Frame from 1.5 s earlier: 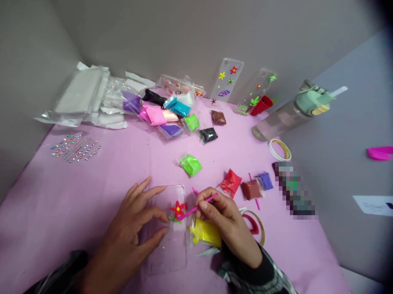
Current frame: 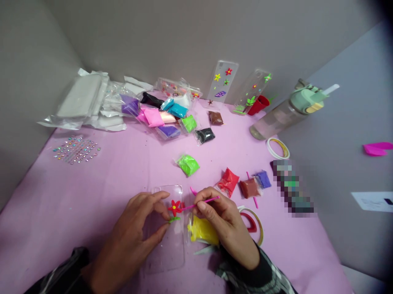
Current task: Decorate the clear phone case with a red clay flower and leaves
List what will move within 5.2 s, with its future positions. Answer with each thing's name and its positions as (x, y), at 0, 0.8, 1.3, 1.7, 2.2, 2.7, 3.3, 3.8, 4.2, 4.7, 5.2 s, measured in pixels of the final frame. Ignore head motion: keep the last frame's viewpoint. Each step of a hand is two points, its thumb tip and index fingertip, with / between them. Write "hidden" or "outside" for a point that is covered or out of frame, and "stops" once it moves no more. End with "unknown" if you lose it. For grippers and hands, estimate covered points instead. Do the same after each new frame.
pink clay sculpting tool: (199, 203) (197, 205) (195, 206) (193, 207) (193, 208) (186, 209) (207, 201) (200, 208) (195, 207) stops
left hand: (165, 219)/(171, 197) (163, 220)/(167, 198) (163, 225)/(168, 200) (165, 221)/(168, 199) (166, 223)/(170, 199) (165, 206)/(170, 198) (161, 213)/(167, 203) (165, 192)/(176, 193) (171, 191)/(176, 197) (170, 190)/(169, 201) (167, 193)/(168, 203)
right hand: (198, 201)/(195, 209) (192, 204)/(189, 210) (191, 206)/(185, 210) (191, 208)/(185, 211) (192, 211)/(183, 213) (194, 219)/(176, 214) (208, 204)/(200, 206) (202, 207)/(197, 215) (196, 204)/(192, 211) (193, 206)/(190, 212) (196, 204)/(191, 209)

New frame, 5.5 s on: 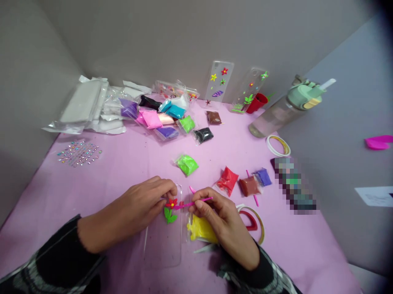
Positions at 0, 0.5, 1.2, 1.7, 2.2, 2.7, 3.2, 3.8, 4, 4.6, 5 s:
red clay flower with green leaves: (171, 209) (174, 209) (175, 211) (172, 216) (167, 220) (170, 213) (169, 209) stops
left hand: (166, 198)/(174, 201) (166, 207)/(186, 197) (173, 206)/(184, 196) (172, 214)/(180, 204) (167, 216)/(175, 204) (171, 209)/(175, 198) (172, 202)/(174, 196) (168, 204)/(172, 199) (163, 197)/(168, 187) (167, 203)/(171, 199) (165, 210)/(174, 201)

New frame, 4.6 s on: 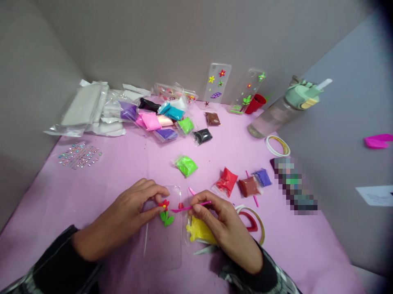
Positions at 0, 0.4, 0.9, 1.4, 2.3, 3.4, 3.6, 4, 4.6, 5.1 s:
left hand: (166, 204)/(170, 200) (164, 211)/(173, 202) (162, 210)/(174, 196) (162, 214)/(172, 201) (166, 207)/(172, 198) (167, 202)/(173, 195) (166, 198)/(172, 194) (166, 196)/(173, 191) (161, 198)/(166, 199) (163, 197)/(168, 199)
right hand: (194, 204)/(192, 212) (194, 204)/(192, 212) (194, 205)/(191, 211) (195, 205)/(191, 210) (196, 207)/(194, 213) (189, 210)/(185, 215) (189, 210)/(184, 216) (189, 209)/(185, 215) (196, 199)/(192, 205) (194, 199)/(190, 206)

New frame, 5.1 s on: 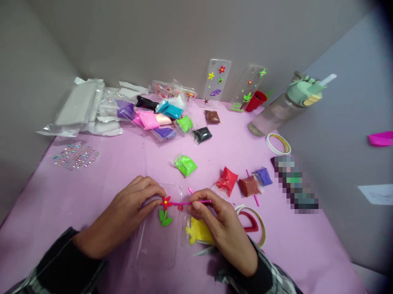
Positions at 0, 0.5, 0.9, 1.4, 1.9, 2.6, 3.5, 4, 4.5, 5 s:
pink clay sculpting tool: (190, 203) (191, 203) (193, 204) (194, 200) (194, 200) (185, 239) (169, 227) (169, 225) (188, 215) (178, 200)
left hand: (161, 198)/(167, 200) (162, 201)/(168, 199) (162, 199)/(168, 199) (162, 199)/(166, 202) (162, 201)/(169, 199) (161, 222)/(168, 195) (159, 221)/(168, 196) (160, 221)/(168, 196) (161, 221)/(168, 195) (161, 222)/(167, 189)
right hand: (193, 200)/(190, 207) (195, 198)/(193, 206) (196, 199)/(195, 206) (196, 197)/(193, 203) (197, 196)/(194, 202) (182, 237)/(177, 239) (168, 230)/(163, 229) (168, 230)/(162, 230) (193, 215)/(183, 215) (184, 198)/(177, 204)

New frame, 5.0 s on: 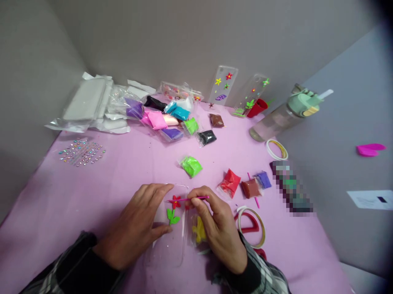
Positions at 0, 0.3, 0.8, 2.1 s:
pink clay sculpting tool: (189, 199) (189, 200) (189, 200) (230, 241)
right hand: (195, 198)/(189, 203) (193, 199)/(186, 204) (192, 200)/(186, 205) (237, 222)/(229, 232)

